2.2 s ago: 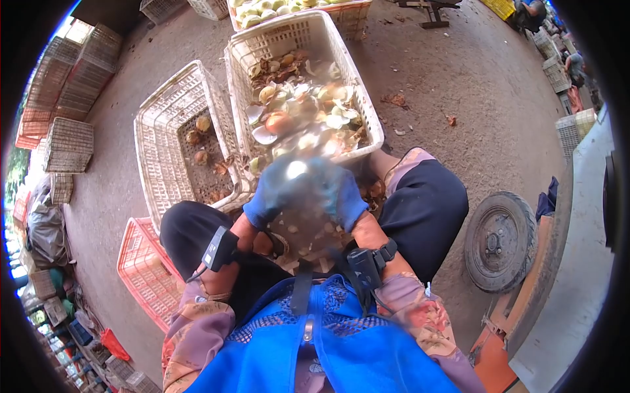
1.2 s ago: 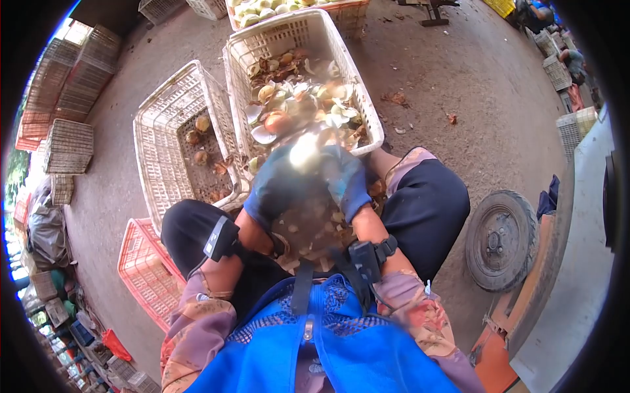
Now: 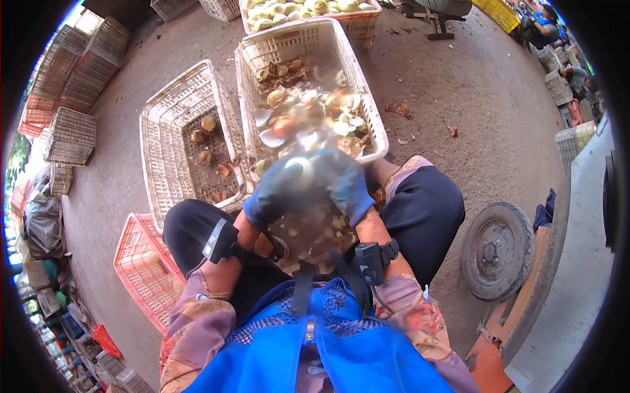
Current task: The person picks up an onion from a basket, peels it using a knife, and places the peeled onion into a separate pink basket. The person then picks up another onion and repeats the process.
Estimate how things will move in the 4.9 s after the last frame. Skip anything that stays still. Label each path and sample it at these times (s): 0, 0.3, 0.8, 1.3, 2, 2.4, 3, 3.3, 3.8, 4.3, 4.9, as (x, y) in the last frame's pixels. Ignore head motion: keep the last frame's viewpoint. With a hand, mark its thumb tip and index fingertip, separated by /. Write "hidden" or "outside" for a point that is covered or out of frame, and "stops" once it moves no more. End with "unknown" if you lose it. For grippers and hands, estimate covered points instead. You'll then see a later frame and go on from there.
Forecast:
pale peeled onion: (299, 171) (285, 161) (114, 259) hidden hidden hidden hidden hidden hidden hidden hidden
small paring knife: (352, 134) (349, 131) (332, 166) (348, 207) (361, 156) (333, 159) (228, 209) hidden hidden hidden hidden
brown-skinned onion: (205, 157) (205, 157) (205, 157) (205, 157) (213, 156) (194, 141) (184, 236) (249, 234) (254, 249) (258, 237) (248, 238)
left hand: (300, 172)/(306, 159) (295, 168)/(298, 156) (104, 261)/(106, 247) (133, 246)/(136, 238) (213, 154)/(208, 149) (192, 140)/(194, 137) (215, 249)/(158, 184) (254, 245)/(248, 221) (240, 240)/(259, 229) (245, 231)/(261, 230) (253, 240)/(250, 220)
right hand: (318, 164)/(318, 162) (332, 142)/(335, 127) (318, 188)/(315, 172) (350, 231)/(345, 206) (339, 175)/(356, 162) (318, 183)/(330, 161) (212, 235)/(213, 191) (261, 253)/(256, 215) (278, 264)/(285, 255) (275, 263)/(280, 254) (283, 253)/(284, 243)

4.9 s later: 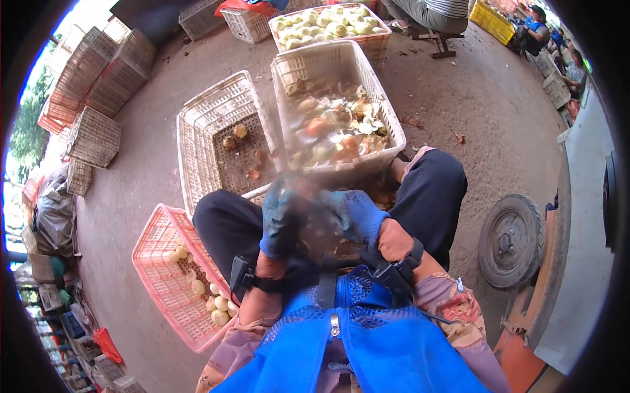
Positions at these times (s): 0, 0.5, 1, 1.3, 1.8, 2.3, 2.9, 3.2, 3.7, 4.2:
small paring knife: hidden hidden hidden hidden hidden hidden (355, 123) (349, 139) (333, 180) (337, 195)
brown-skinned onion: (300, 190) (301, 187) (314, 148) (314, 146) (308, 150) (313, 147) (320, 145) (311, 142) (310, 160) (311, 175)
left hand: (303, 195)/(299, 181) (300, 183)/(293, 176) (323, 153)/(330, 146) (316, 151)/(323, 143) (307, 147)/(303, 143) (305, 153)/(311, 151) (325, 154)/(319, 139) (324, 159)/(311, 132) (324, 168)/(305, 147) (329, 183)/(304, 160)
right hand: (325, 216)/(326, 207) (319, 197)/(322, 186) (331, 143)/(328, 137) (330, 146)/(330, 140) (335, 153)/(335, 150) (332, 158)/(331, 151) (353, 134)/(357, 128) (355, 150)/(343, 163) (340, 191)/(331, 194) (340, 207)/(335, 208)

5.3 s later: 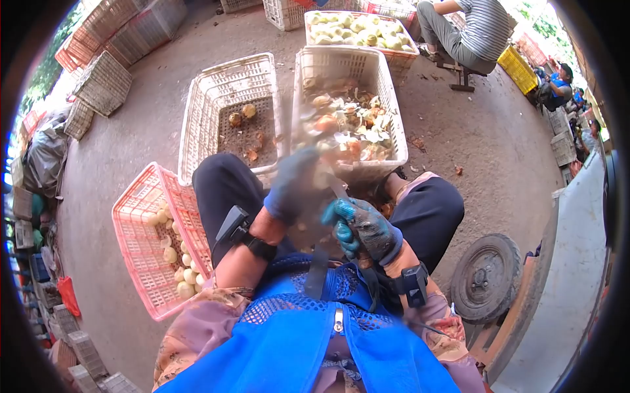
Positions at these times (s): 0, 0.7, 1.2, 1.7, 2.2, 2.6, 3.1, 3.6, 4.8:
small paring knife: (340, 194) (354, 191) (350, 193) (357, 189) (361, 189) (356, 192) (369, 196) (357, 200) (364, 198)
brown-skinned onion: (320, 174) (331, 174) (332, 178) (334, 179) (340, 173) (337, 177) (341, 176) (344, 178) (347, 182)
left hand: (328, 184)/(319, 152) (347, 188)/(331, 151) (341, 187)/(336, 153) (344, 183)/(342, 165) (350, 185)/(346, 154) (350, 189)/(347, 160) (353, 190)/(345, 156) (351, 193)/(355, 162) (352, 185)/(363, 167)
right hand: (341, 204)/(331, 222) (352, 202)/(341, 213) (348, 203)/(342, 215) (359, 201)/(345, 213) (358, 202)/(347, 214) (357, 204)/(346, 220) (369, 205)/(354, 219) (356, 208)/(355, 212) (365, 206)/(361, 217)

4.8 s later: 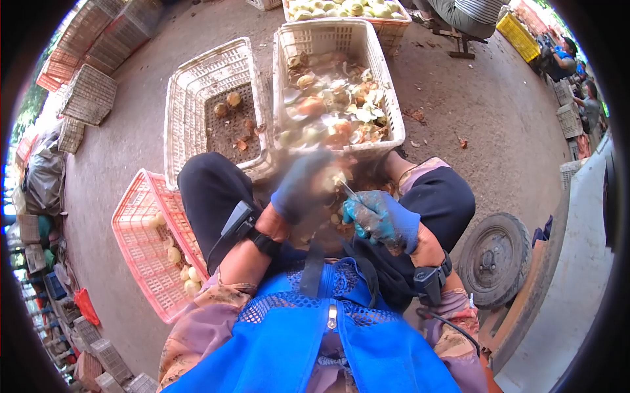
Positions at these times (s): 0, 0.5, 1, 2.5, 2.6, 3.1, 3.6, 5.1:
small paring knife: (351, 195) (382, 181) (390, 172) hidden hidden hidden hidden hidden
brown-skinned onion: (330, 179) (322, 175) (317, 180) (287, 176) (288, 173) (296, 175) (305, 173) (316, 149)
left hand: (336, 182)/(347, 160) (334, 182)/(322, 153) (337, 190)/(323, 155) (272, 157)/(301, 156) (269, 155)/(296, 154) (285, 156)/(297, 161) (307, 166)/(305, 171) (326, 146)/(320, 128)
right hand: (352, 205)/(350, 215) (377, 194)/(355, 210) (372, 201)/(349, 200) (335, 188)/(331, 180) (320, 201)/(321, 195) (314, 203)/(317, 197) (322, 196)/(324, 191) (333, 147)/(328, 138)

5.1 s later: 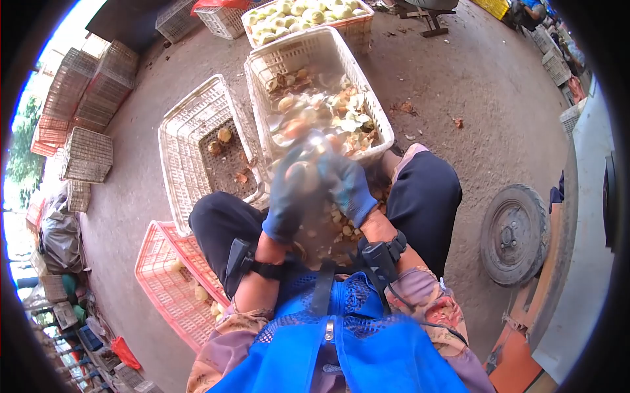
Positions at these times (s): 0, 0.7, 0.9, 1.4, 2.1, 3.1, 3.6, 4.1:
brown-skinned onion: (302, 177) (294, 178) (294, 180) (292, 189) (303, 192) (313, 200) (308, 200) (312, 197)
left hand: (310, 173)/(302, 155) (305, 193)/(284, 157) (303, 189)/(284, 159) (296, 196)/(280, 176) (304, 198)/(291, 177) (319, 213)/(308, 188) (321, 220)/(304, 184) (319, 216)/(304, 181)
right hand: (320, 170)/(314, 162) (316, 180)/(306, 167) (320, 186)/(310, 175) (316, 203)/(312, 197) (320, 196)/(318, 185) (329, 199)/(329, 197) (344, 181)/(343, 180) (331, 195)/(327, 195)

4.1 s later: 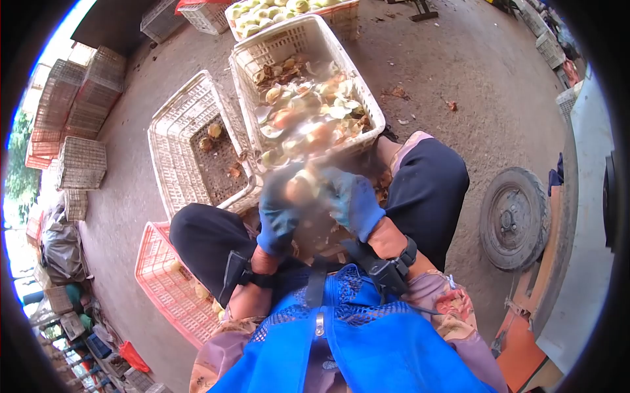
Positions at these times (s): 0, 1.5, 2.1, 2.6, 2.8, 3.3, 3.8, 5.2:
brown-skinned onion: (301, 188) (310, 198) (320, 196) (312, 191) (295, 187) (275, 178) (293, 175) (284, 195)
left hand: (309, 208)/(291, 172) (316, 223)/(307, 185) (326, 210)/(315, 185) (321, 204)/(311, 178) (308, 199)/(303, 179) (298, 190)/(290, 170) (288, 193)/(293, 183) (294, 197)/(287, 181)
right hand: (320, 185)/(317, 185) (328, 165)/(328, 188) (327, 186)/(325, 188) (325, 184)/(331, 184) (329, 181)/(335, 181) (335, 152)/(333, 151) (304, 189)/(302, 154) (311, 209)/(306, 196)

